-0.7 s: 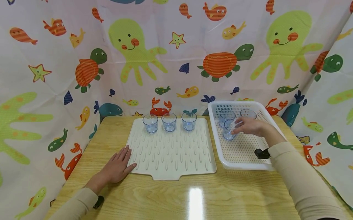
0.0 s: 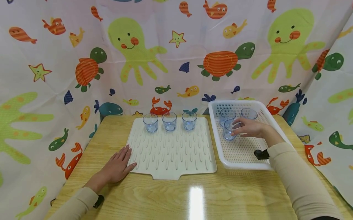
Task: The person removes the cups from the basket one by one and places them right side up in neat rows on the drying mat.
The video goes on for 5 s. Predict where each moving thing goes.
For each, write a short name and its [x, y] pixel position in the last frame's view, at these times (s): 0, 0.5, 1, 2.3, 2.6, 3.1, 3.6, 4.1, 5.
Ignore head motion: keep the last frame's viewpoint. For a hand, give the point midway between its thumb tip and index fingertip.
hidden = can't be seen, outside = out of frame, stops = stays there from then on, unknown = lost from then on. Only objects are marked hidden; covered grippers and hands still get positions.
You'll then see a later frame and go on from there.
clear blue plastic cup: [231, 130] [229, 130] [227, 127] [224, 120] [223, 118] [217, 120] [209, 123] [198, 126] [172, 131]
right hand: [232, 129] [231, 129] [230, 126] [225, 117] [224, 117] [217, 117] [209, 120] [198, 124] [172, 128]

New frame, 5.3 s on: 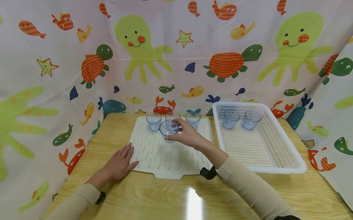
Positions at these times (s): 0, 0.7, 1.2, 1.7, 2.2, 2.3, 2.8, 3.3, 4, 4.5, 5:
clear blue plastic cup: [169, 131] [156, 131] [149, 136] stops
right hand: [169, 129] [156, 128] [150, 132] [149, 133] [152, 132] [153, 132] [163, 135] [170, 139] [185, 141] [204, 136] [223, 130]

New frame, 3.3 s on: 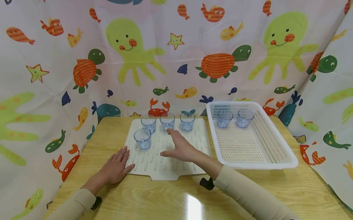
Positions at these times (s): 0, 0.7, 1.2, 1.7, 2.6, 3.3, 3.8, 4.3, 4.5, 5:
right hand: [165, 140] [179, 141] [198, 135] [216, 130] [230, 113] [227, 112] [226, 114] [226, 115] [226, 116] [223, 114]

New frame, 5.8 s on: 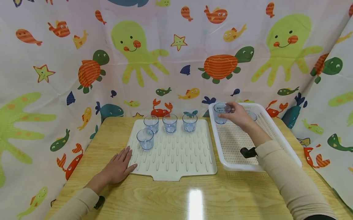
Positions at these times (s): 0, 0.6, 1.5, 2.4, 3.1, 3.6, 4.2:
clear blue plastic cup: [222, 113] [221, 112] [208, 117] [199, 122] [191, 123] [184, 123] [179, 123]
right hand: [223, 109] [222, 108] [210, 114] [200, 119] [192, 120] [185, 120] [179, 120]

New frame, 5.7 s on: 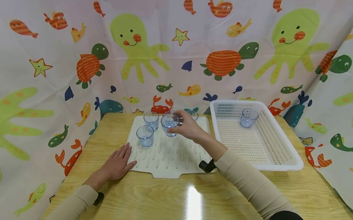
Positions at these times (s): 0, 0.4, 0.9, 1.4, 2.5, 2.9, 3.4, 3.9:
clear blue plastic cup: [170, 125] [169, 128] [168, 131] [168, 132] [168, 136] stops
right hand: [171, 122] [170, 125] [170, 128] [169, 129] [169, 133] [172, 134] [178, 136] [185, 135]

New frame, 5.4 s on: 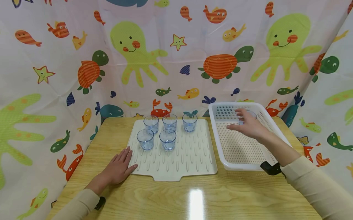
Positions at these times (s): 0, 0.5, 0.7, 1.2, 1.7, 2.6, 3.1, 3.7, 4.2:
right hand: [231, 119] [246, 113] [248, 112] [249, 112] [248, 115] [246, 116] [246, 116] [243, 116] [242, 116]

